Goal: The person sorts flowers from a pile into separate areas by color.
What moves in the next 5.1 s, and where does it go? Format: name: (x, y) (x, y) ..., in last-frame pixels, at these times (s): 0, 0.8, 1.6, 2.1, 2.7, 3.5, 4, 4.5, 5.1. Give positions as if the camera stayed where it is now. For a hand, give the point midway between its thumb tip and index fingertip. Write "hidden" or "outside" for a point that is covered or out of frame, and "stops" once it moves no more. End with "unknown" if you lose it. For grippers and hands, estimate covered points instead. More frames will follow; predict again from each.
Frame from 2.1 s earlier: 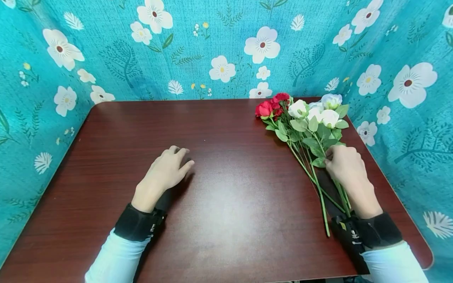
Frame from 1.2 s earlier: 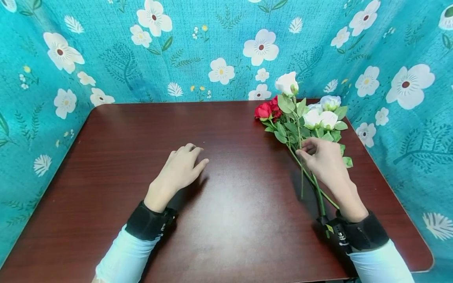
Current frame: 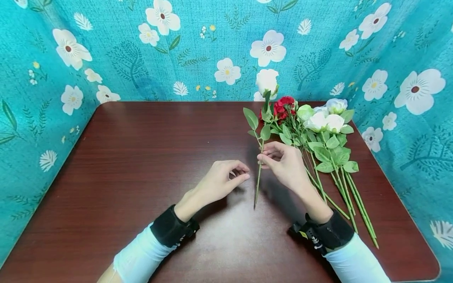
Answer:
small white rose: (263, 138) (256, 137) (253, 137) (253, 136) (251, 137) (244, 138) (218, 139) (187, 142) (167, 148)
left hand: (244, 175) (246, 175) (245, 175) (244, 176) (243, 173) (235, 167) (208, 165) (176, 165) (158, 170)
right hand: (254, 154) (246, 153) (244, 150) (244, 151) (243, 154) (246, 153) (271, 154) (294, 154) (307, 160)

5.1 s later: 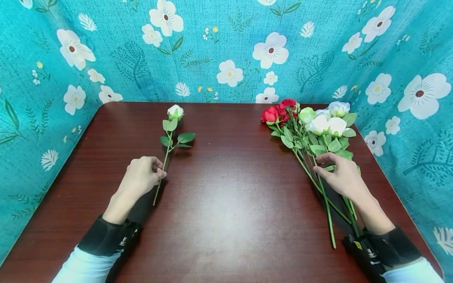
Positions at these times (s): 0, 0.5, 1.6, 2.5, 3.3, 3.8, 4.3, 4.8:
small white rose: (168, 149) (160, 152) (155, 155) stops
large white rose: (329, 153) (329, 153) (329, 153) (336, 157) (330, 152) (308, 142) (282, 140) (263, 142)
left hand: (159, 171) (150, 175) (143, 179) (147, 172) (162, 169) (182, 164) (201, 166) (220, 172)
right hand: (309, 163) (313, 168) (332, 179) (336, 177) (327, 166) (306, 156) (279, 156) (259, 160)

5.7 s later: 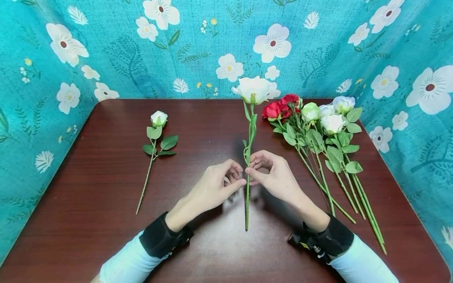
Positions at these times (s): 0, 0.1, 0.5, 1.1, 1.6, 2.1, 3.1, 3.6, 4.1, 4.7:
large white rose: (250, 152) (248, 153) (245, 156) (244, 152) (245, 150) (244, 151) (225, 146) (203, 150) (181, 150) (158, 151)
left hand: (238, 177) (238, 177) (239, 179) (238, 178) (237, 176) (237, 177) (219, 167) (196, 167) (173, 166) (150, 163)
right hand: (242, 167) (241, 168) (238, 169) (236, 169) (237, 169) (236, 169) (254, 157) (278, 152) (290, 159) (302, 164)

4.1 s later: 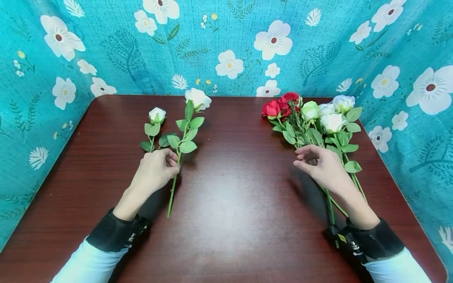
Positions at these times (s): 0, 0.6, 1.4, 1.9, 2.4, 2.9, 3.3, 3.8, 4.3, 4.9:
large white rose: (181, 149) (157, 149) (149, 153) (148, 157) (159, 150) stops
red carnation: (309, 143) (309, 143) (309, 143) (309, 145) (311, 142) (315, 139) (317, 136) (313, 131) (304, 126) (284, 123)
left hand: (171, 164) (148, 161) (143, 164) (144, 166) (149, 158) (155, 157) (163, 156) (184, 153) (202, 149) (218, 150)
right hand: (289, 158) (302, 163) (308, 173) (311, 172) (314, 168) (317, 167) (317, 165) (306, 162) (292, 161) (273, 162)

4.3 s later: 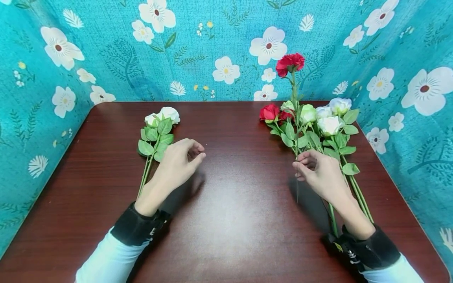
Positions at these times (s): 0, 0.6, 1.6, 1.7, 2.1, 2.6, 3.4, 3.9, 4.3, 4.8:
red carnation: (297, 128) (278, 126) (251, 128) (250, 130) (245, 133) (243, 135) (242, 136) (237, 139) (223, 147) (211, 154)
left hand: (199, 153) (215, 154) (238, 151) (238, 151) (240, 153) (241, 153) (240, 153) (236, 153) (220, 156) (208, 162)
right hand: (289, 163) (270, 165) (243, 175) (242, 176) (240, 179) (238, 184) (236, 185) (241, 178) (251, 172) (264, 174)

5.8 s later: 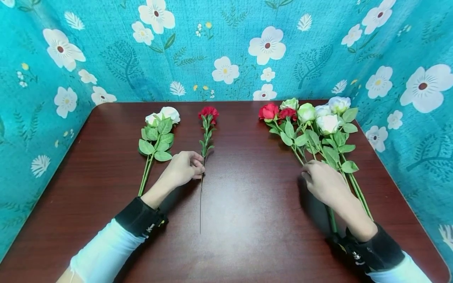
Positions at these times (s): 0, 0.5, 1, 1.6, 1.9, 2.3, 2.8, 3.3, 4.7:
red rose: (298, 158) (298, 158) (298, 158) (298, 158) (298, 158) (298, 158) (300, 158) (304, 155) (296, 143)
left hand: (198, 165) (195, 163) (197, 164) (198, 164) (197, 165) (197, 166) (195, 168) (194, 166) (203, 156)
right hand: (295, 173) (298, 179) (302, 180) (306, 181) (307, 182) (309, 180) (315, 179) (314, 177) (298, 168)

